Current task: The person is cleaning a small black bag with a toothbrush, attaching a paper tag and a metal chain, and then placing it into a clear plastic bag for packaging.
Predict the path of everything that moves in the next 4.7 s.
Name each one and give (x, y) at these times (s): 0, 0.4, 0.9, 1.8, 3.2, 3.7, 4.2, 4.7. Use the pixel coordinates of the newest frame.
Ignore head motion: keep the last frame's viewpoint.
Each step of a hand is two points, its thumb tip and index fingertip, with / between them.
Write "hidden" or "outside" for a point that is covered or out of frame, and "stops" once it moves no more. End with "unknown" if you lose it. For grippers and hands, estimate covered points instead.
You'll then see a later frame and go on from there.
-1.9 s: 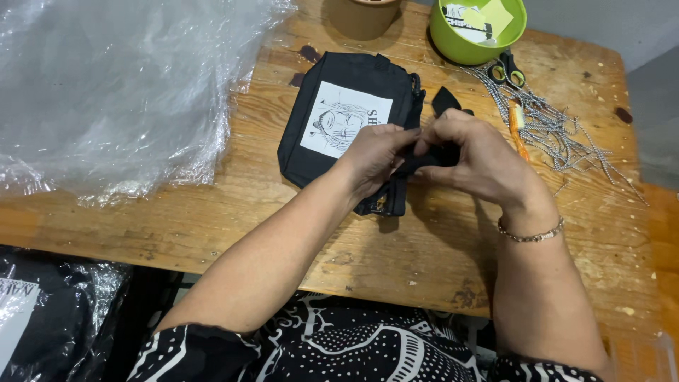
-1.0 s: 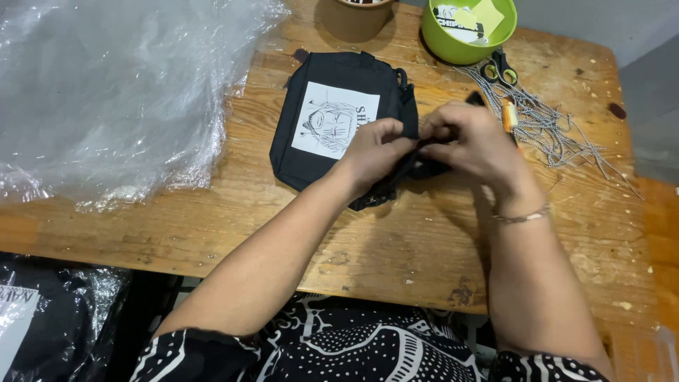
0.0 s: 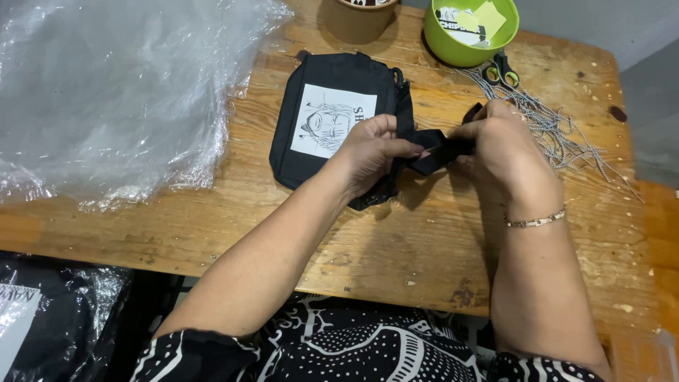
small black bag with white printed patch and strap: (338, 128) (338, 128) (340, 129) (342, 129) (336, 125) (332, 122) (344, 112) (356, 113)
left hand: (420, 153)/(415, 130) (428, 152)/(419, 129) (419, 154)/(415, 134) (418, 148)/(415, 135) (398, 172)/(376, 140) (383, 151)/(373, 142) (386, 135)/(375, 140) (396, 143)/(385, 146)
right hand: (451, 144)/(463, 132) (463, 140)/(448, 128) (434, 107)/(440, 117) (435, 158)/(431, 155) (402, 131)/(411, 118) (402, 131)/(411, 115) (390, 124)/(398, 117) (408, 118)/(408, 123)

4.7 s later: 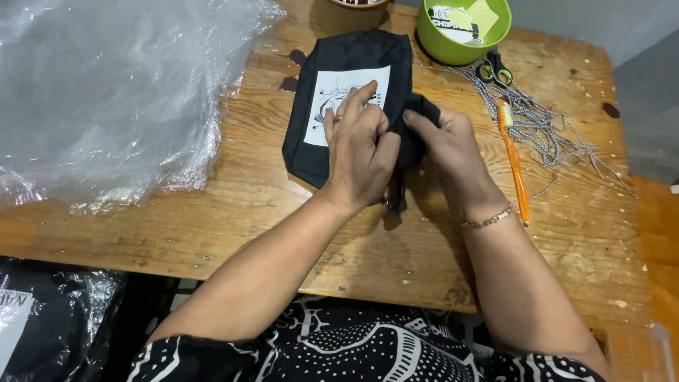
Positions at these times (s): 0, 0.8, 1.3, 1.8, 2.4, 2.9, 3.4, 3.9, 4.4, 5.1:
small black bag with white printed patch and strap: (349, 111) (364, 124) (349, 123) (352, 124) (345, 126) (337, 130) stops
left hand: (389, 140)/(378, 144) (404, 151)/(399, 154) (406, 140)/(397, 143) (409, 148)/(400, 148) (402, 145)/(390, 143) (367, 99)/(357, 78) (378, 103)/(365, 75) (388, 113)/(370, 77) (388, 115)/(369, 80) (375, 102)/(358, 77)
right hand: (402, 116)/(401, 121) (426, 103)/(418, 98) (394, 130)/(395, 109) (392, 132)/(393, 137) (392, 149)/(380, 132) (366, 152)/(361, 152) (380, 171)/(357, 151) (395, 172)/(381, 158) (396, 184)/(384, 173) (395, 190)/(387, 182)

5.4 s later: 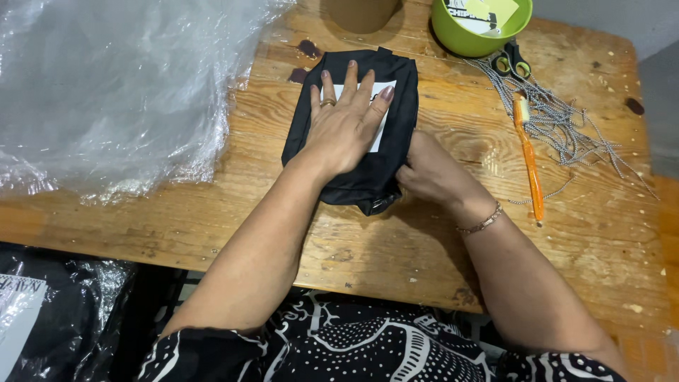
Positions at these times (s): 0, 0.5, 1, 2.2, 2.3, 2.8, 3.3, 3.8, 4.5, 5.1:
small black bag with white printed patch and strap: (351, 127) (352, 128) (351, 126) (356, 128) (355, 128) (354, 128) (354, 124) (340, 119) (336, 115) (335, 116)
left hand: (387, 95)/(371, 71) (403, 113)/(382, 72) (416, 133)/(396, 86) (405, 119)/(394, 78) (406, 122)/(396, 79) (406, 138)/(397, 95) (404, 129)/(393, 86) (387, 113)/(371, 74) (377, 102)/(361, 68) (378, 105)/(361, 70)
right hand: (406, 184)/(397, 178) (410, 184)/(403, 179) (412, 181)/(407, 181) (387, 126)/(386, 132) (382, 132)/(402, 78) (439, 99)/(430, 99) (397, 177)/(424, 192) (376, 192)/(401, 189) (389, 177)/(382, 177) (381, 197)/(370, 182)

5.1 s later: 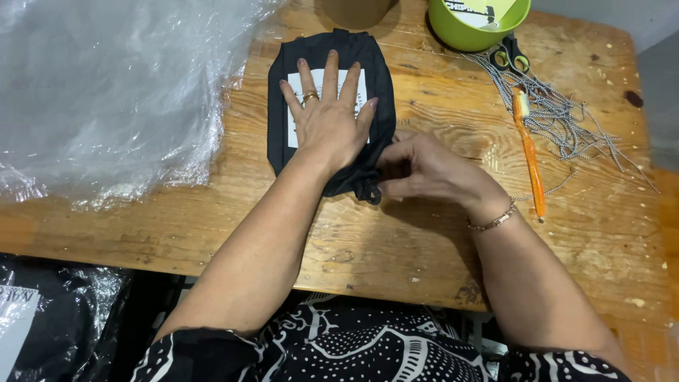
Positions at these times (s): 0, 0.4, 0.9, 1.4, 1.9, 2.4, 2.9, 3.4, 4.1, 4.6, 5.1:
small black bag with white printed patch and strap: (330, 112) (328, 113) (326, 112) (324, 109) (327, 102) (332, 93) (333, 90) (330, 89) (333, 88) (329, 88) (335, 89)
left hand: (373, 101)/(355, 66) (373, 98)/(355, 64) (369, 95)/(355, 65) (373, 93)/(358, 101) (374, 106)/(364, 101) (371, 158)/(378, 112) (373, 133)/(370, 123) (380, 131)/(384, 129) (383, 144)/(380, 138) (372, 163)/(370, 143) (367, 148)/(370, 127)
right hand: (378, 195)/(367, 179) (368, 190)/(370, 176) (353, 195)/(367, 186) (362, 178)/(357, 177) (367, 166)/(368, 156) (377, 141)/(385, 134) (377, 139)/(390, 130) (390, 124)/(406, 117) (385, 128)/(402, 118) (386, 127)/(399, 119) (376, 141)/(378, 130)

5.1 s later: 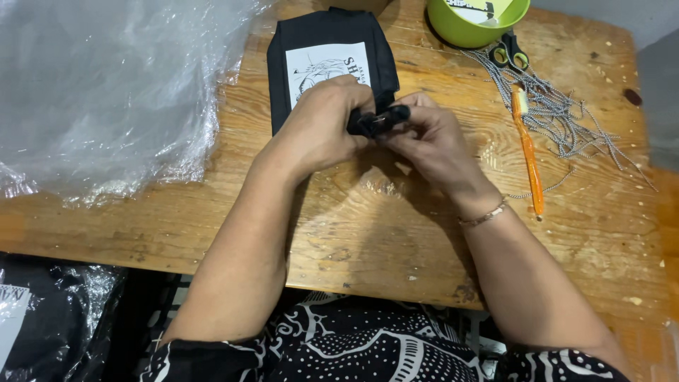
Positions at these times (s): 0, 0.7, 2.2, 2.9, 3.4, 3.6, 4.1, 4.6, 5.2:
small black bag with white printed patch and strap: (332, 85) (333, 84) (340, 85) (338, 85) (339, 86) (338, 87) (342, 87) (349, 92) (348, 92)
left hand: (364, 145)/(368, 124) (356, 154)/(361, 119) (368, 146)/(366, 115) (377, 140)/(363, 128) (369, 150)/(361, 127) (358, 147)/(363, 109) (375, 126)/(373, 111) (396, 119)/(372, 79) (404, 130)/(392, 90)
right hand: (374, 138)/(376, 126) (367, 140)/(370, 131) (376, 129)/(375, 124) (378, 122)/(380, 127) (377, 139)/(380, 143) (374, 143)/(375, 141) (396, 147)/(395, 146) (445, 82)/(454, 71) (426, 102)/(426, 94)

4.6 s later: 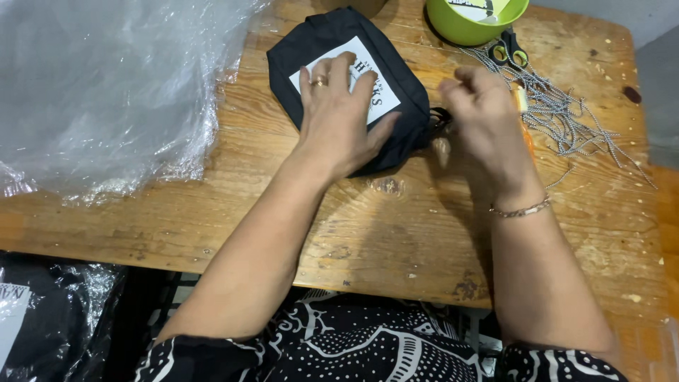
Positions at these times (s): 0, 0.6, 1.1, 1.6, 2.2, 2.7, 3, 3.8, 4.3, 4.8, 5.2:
small black bag with white printed patch and strap: (348, 90) (348, 90) (354, 97) (378, 162) (397, 177) (412, 147) (430, 128) (450, 151) (446, 159) (442, 161) (429, 175)
left hand: (396, 117)/(372, 77) (404, 128)/(392, 88) (405, 126)/(388, 94) (328, 78)/(300, 56) (353, 152)/(338, 137) (383, 141)/(387, 107) (377, 119)/(379, 99) (399, 151)/(401, 118) (407, 151)/(397, 122) (394, 143)/(391, 119) (401, 141)/(399, 106)
right hand: (445, 80)/(454, 69) (425, 100)/(425, 92) (421, 107)/(415, 95) (442, 124)/(428, 90) (385, 133)/(393, 91) (432, 90)/(438, 94) (445, 121)/(436, 102) (427, 125)/(419, 122) (425, 101)/(455, 108) (418, 121)/(429, 88) (440, 111)/(433, 110)

